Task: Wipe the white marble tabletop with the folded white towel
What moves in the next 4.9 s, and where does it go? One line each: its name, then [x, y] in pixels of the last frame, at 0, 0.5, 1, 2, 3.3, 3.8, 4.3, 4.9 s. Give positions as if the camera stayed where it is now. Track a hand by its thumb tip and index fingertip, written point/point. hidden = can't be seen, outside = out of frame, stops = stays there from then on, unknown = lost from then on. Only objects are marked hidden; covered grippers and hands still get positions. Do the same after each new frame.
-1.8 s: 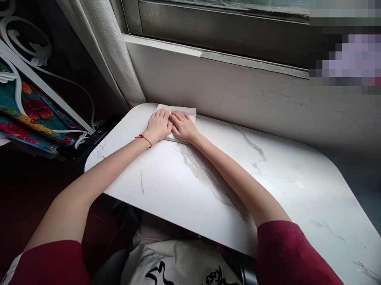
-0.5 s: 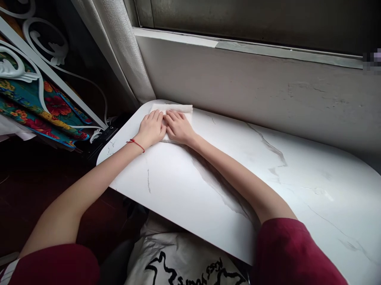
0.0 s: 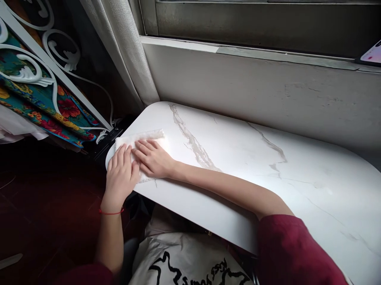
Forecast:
folded white towel: [140, 155] [134, 148] [159, 117] [170, 109] [179, 183] [183, 196] [189, 181] [210, 142]
left hand: [135, 162]/[134, 145] [128, 150]/[126, 137] [155, 118]/[154, 110] [164, 105]/[166, 99] [169, 183]/[174, 164] [174, 184]/[176, 168] [191, 181]/[189, 149] [215, 147]/[207, 121]
right hand: [136, 163]/[132, 153] [129, 152]/[126, 142] [157, 119]/[153, 114] [168, 107]/[164, 102] [171, 196]/[170, 171] [175, 231]/[173, 179] [179, 208]/[179, 162] [203, 156]/[201, 131]

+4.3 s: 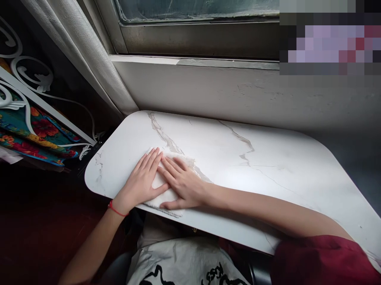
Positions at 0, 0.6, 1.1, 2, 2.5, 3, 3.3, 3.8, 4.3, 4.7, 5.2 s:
folded white towel: [167, 183] [186, 144] [200, 129] [203, 130] [215, 153] [232, 196] [236, 192] [246, 152] [254, 137] [258, 137] [267, 141]
left hand: [169, 182]/[164, 153] [192, 148]/[182, 125] [205, 131]/[196, 114] [206, 132]/[200, 114] [220, 156]/[214, 131] [241, 210]/[240, 171] [246, 203]/[245, 166] [250, 157]/[250, 134] [262, 140]/[251, 121] [263, 131]/[252, 124] [270, 142]/[264, 131]
right hand: [159, 210]/[157, 166] [181, 158]/[177, 135] [197, 139]/[193, 122] [198, 140]/[196, 123] [211, 166]/[210, 143] [227, 215]/[232, 183] [231, 208]/[235, 175] [239, 164]/[241, 142] [255, 148]/[253, 131] [273, 145]/[266, 133] [271, 138]/[275, 127]

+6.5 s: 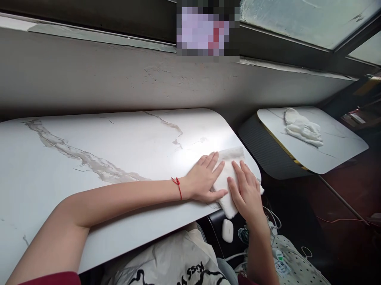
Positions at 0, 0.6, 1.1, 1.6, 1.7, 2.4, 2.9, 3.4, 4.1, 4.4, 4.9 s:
folded white towel: [231, 180] [221, 150] [202, 122] [200, 126] [200, 127] [195, 148] [217, 186] [203, 162] [164, 124] [163, 124] [163, 130]
left hand: [227, 193]/[223, 162] [224, 159]/[215, 137] [201, 127]/[195, 113] [196, 131]/[194, 121] [194, 131]/[193, 121] [180, 154]/[184, 139] [215, 198]/[208, 171] [201, 173]/[195, 147] [160, 132]/[157, 115] [159, 133]/[157, 116] [153, 127]/[155, 122]
right hand: [229, 179]/[231, 162] [221, 146]/[218, 134] [202, 118]/[200, 110] [199, 123]/[202, 117] [199, 124]/[202, 118] [186, 145]/[192, 133] [212, 190]/[210, 170] [197, 165]/[193, 146] [158, 127]/[156, 115] [158, 126]/[157, 115] [156, 133]/[157, 123]

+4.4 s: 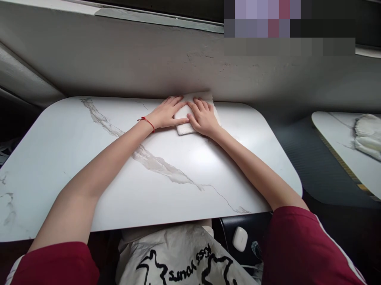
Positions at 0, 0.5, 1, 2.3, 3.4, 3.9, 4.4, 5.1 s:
folded white towel: [194, 113] [193, 119] [192, 139] [162, 176] [150, 113] [143, 131] [112, 174] [71, 188]
left hand: [189, 121]/[189, 104] [184, 114]/[186, 110] [184, 131]/[185, 122] [149, 167]/[154, 155] [141, 105]/[144, 98] [133, 123]/[135, 115] [98, 164]/[104, 148] [50, 192]/[44, 163]
right hand: [189, 115]/[188, 103] [185, 121]/[187, 112] [181, 141]/[184, 130] [154, 186]/[145, 162] [145, 113]/[142, 102] [136, 133]/[133, 118] [102, 177]/[99, 157] [47, 204]/[42, 181]

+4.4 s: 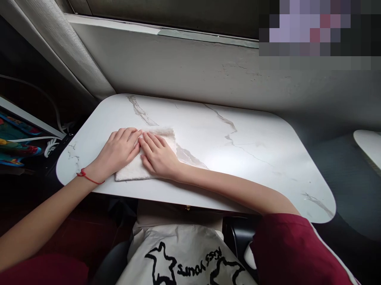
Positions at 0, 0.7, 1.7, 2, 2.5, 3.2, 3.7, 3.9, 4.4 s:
folded white towel: [146, 154] [116, 160] [137, 108] [137, 106] [139, 109] [134, 157] [139, 175] [142, 167] [163, 121]
left hand: [140, 144]/[143, 133] [102, 159]/[102, 137] [130, 103]/[129, 95] [129, 101]/[130, 94] [131, 106]/[129, 97] [124, 154]/[125, 136] [132, 175]/[131, 151] [135, 165]/[134, 143] [159, 119]/[157, 107]
right hand: [141, 155]/[139, 139] [101, 167]/[99, 150] [132, 109]/[128, 100] [132, 107]/[127, 98] [133, 111]/[128, 102] [124, 162]/[122, 145] [129, 189]/[124, 164] [135, 176]/[129, 156] [159, 125]/[154, 112]

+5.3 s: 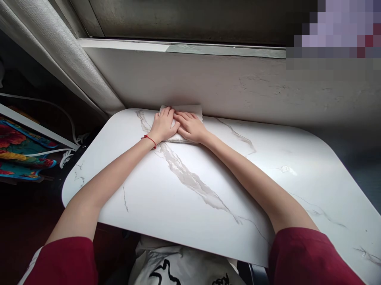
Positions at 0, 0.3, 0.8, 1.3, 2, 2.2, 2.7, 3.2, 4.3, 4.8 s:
folded white towel: [180, 123] [180, 124] [196, 151] [215, 207] [230, 157] [231, 141] [234, 131] [234, 131] [249, 157] [285, 218]
left hand: [176, 122]/[176, 113] [177, 123]/[177, 114] [192, 148]/[192, 133] [214, 205]/[214, 176] [228, 156]/[225, 138] [230, 138]/[227, 126] [232, 127]/[228, 120] [232, 127]/[229, 119] [246, 155]/[246, 140] [282, 224]/[286, 198]
right hand: [176, 127]/[171, 117] [177, 128]/[172, 117] [192, 156]/[187, 140] [215, 219]/[209, 190] [228, 163]/[220, 145] [231, 146]/[224, 132] [233, 135]/[227, 122] [234, 135]/[226, 122] [247, 165]/[239, 147] [287, 232]/[282, 203]

